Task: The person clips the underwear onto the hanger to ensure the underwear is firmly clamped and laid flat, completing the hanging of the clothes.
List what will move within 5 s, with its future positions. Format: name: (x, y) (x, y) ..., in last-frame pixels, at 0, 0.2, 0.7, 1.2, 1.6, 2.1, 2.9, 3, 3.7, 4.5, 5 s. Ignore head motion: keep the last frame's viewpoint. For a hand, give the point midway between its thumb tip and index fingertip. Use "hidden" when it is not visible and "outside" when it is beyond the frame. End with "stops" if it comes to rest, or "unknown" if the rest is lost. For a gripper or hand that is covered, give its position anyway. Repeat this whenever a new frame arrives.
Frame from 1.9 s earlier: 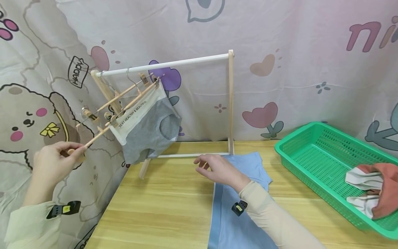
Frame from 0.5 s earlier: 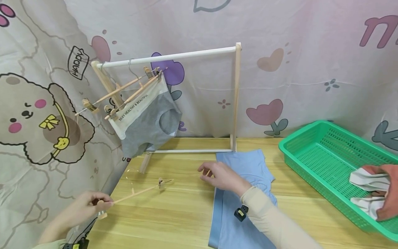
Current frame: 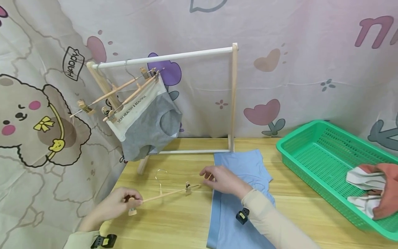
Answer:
wooden clip hanger: (162, 196) (172, 194) (189, 192) (193, 189) (195, 190) (194, 189) (201, 189) stops
left hand: (136, 205) (146, 203) (166, 202) (173, 204) (179, 206) (186, 209) (194, 210) (194, 209) (190, 218) (193, 215) (191, 218)
right hand: (197, 181) (200, 182) (208, 185) (208, 175) (211, 169) (213, 212) (206, 243) (206, 245) (207, 243) (208, 238) (213, 236)

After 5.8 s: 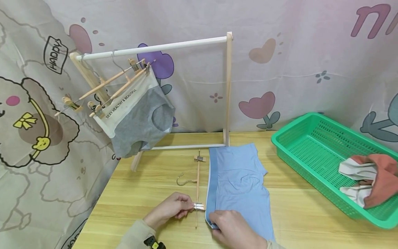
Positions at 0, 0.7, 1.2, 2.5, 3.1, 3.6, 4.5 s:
left hand: (189, 212) (195, 214) (197, 213) (197, 164) stops
right hand: (212, 232) (213, 232) (212, 233) (210, 157) (209, 155) (208, 152) (209, 151)

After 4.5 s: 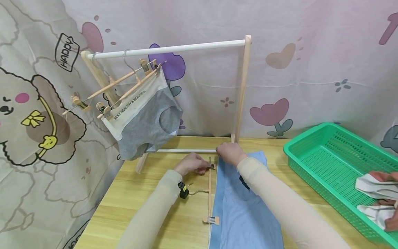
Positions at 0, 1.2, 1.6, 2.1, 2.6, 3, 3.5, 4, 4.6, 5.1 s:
left hand: (206, 169) (204, 167) (206, 166) (206, 166) (208, 166) (209, 166) (209, 167) (207, 168) (203, 170) (208, 207)
right hand: (217, 157) (215, 156) (216, 156) (216, 155) (215, 155) (214, 155) (214, 152) (214, 163) (216, 167) (217, 170)

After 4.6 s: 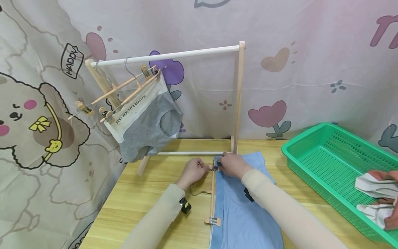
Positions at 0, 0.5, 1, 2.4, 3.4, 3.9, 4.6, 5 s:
wooden clip hanger: (213, 194) (213, 194) (211, 192) (198, 180) (187, 154) (189, 157) (194, 181) (182, 162)
blue boxer briefs: (243, 205) (244, 206) (243, 205) (222, 201) (199, 180) (199, 178) (195, 203) (194, 186)
left hand: (203, 171) (208, 208) (209, 205) (191, 191) (175, 164) (176, 167) (177, 187) (167, 171)
right hand: (216, 168) (217, 171) (218, 171) (234, 105) stops

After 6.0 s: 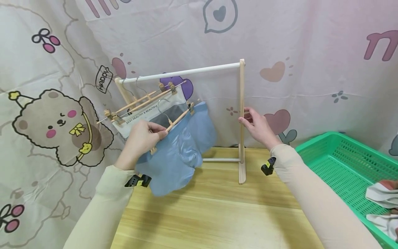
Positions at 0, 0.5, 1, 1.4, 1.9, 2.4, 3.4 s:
wooden clip hanger: (172, 126) (164, 109) (164, 100) (167, 96) (163, 99) (156, 101) (154, 101)
blue boxer briefs: (178, 150) (172, 136) (171, 128) (173, 126) (170, 128) (163, 127) (168, 124)
left hand: (162, 132) (155, 114) (154, 104) (157, 102) (153, 104) (147, 104) (165, 108)
right hand: (238, 114) (238, 114) (238, 115) (238, 115) (237, 115) (238, 115) (253, 124)

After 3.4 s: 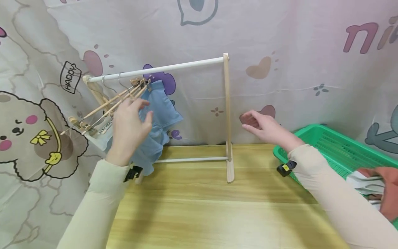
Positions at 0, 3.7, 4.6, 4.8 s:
rust-red and white underwear: (376, 188) (346, 169) (265, 209) (262, 212)
left hand: (145, 108) (245, 195) (233, 190) (226, 188)
right hand: (240, 122) (351, 155) (252, 189) (242, 192)

